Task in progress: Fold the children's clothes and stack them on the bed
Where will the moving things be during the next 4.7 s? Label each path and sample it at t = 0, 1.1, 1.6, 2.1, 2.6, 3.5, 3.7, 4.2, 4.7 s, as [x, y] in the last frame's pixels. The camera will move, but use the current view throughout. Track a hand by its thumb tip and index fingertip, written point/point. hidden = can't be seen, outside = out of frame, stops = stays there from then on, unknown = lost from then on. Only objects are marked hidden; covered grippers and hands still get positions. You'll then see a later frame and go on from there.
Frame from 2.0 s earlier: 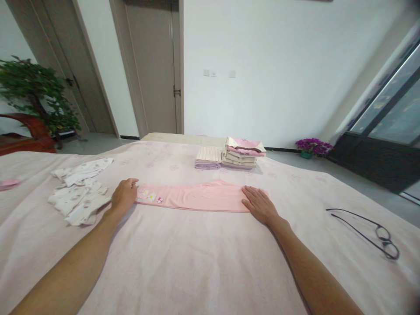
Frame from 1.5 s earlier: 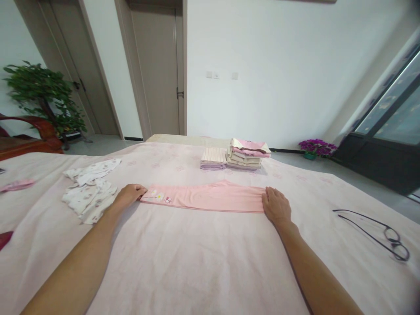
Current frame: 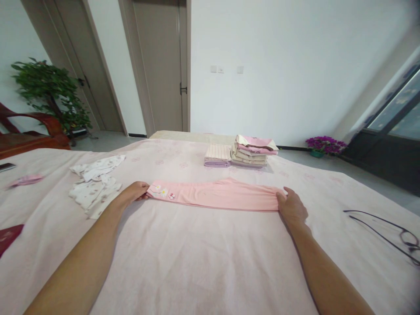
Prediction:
left hand: [154, 191]/[151, 193] [156, 188]/[151, 194] [156, 188]/[151, 188] [186, 204]/[188, 205] [184, 206]/[186, 205] [177, 199]/[179, 188] [181, 195]/[182, 187] [200, 203]/[203, 191] [182, 192]/[182, 185]
right hand: [281, 192]/[286, 188] [282, 192]/[284, 191] [282, 192]/[285, 191] [266, 197]/[263, 194] [267, 197]/[264, 195] [270, 197]/[267, 192] [276, 196]/[272, 190] [256, 199]/[256, 189] [257, 197]/[259, 189]

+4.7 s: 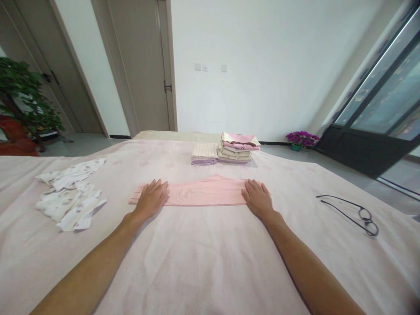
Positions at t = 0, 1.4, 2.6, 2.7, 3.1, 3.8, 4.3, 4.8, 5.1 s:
left hand: [168, 193]/[169, 186] [164, 197]/[160, 185] [163, 197]/[159, 185] [163, 198]/[159, 185] [141, 187]/[142, 184] [141, 193]/[136, 193] [143, 192]/[139, 195] [148, 189]/[145, 191] [163, 184]/[161, 183]

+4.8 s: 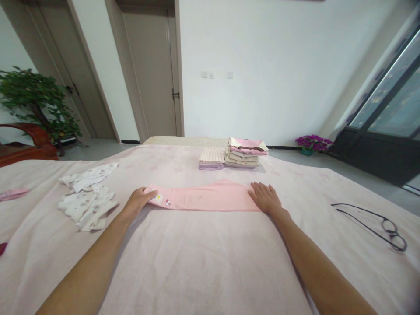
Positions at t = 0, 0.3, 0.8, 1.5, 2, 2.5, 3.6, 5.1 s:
pink children's pants: [210, 199] [213, 198] [229, 195] [230, 195] [229, 195] [231, 196] [238, 198] [238, 198]
left hand: [158, 192]/[155, 194] [172, 188]/[170, 187] [209, 202]/[208, 205] [208, 200]/[206, 204] [210, 203]/[208, 208] [221, 205]/[219, 204] [213, 207]/[220, 198] [215, 200]/[215, 202]
right hand: [250, 192]/[252, 184] [252, 189]/[250, 182] [221, 203]/[216, 194] [217, 202]/[215, 194] [217, 202]/[215, 195] [220, 195]/[221, 186] [267, 187]/[263, 176] [272, 199]/[273, 186]

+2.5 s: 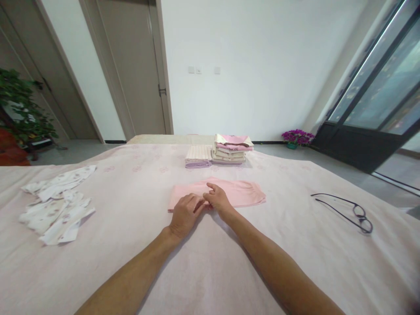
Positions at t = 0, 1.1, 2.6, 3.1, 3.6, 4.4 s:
pink children's pants: [218, 192] [227, 194] [228, 194] [227, 195] [200, 195] [197, 196]
left hand: [205, 204]/[203, 203] [198, 205]/[205, 196] [199, 199]/[200, 201] [201, 185]/[197, 188] [175, 182]/[172, 181] [175, 181]/[173, 183]
right hand: [204, 194]/[207, 184] [251, 182]/[248, 171] [257, 193]/[258, 180] [250, 186]/[257, 188] [228, 185]/[234, 179] [224, 188]/[230, 180]

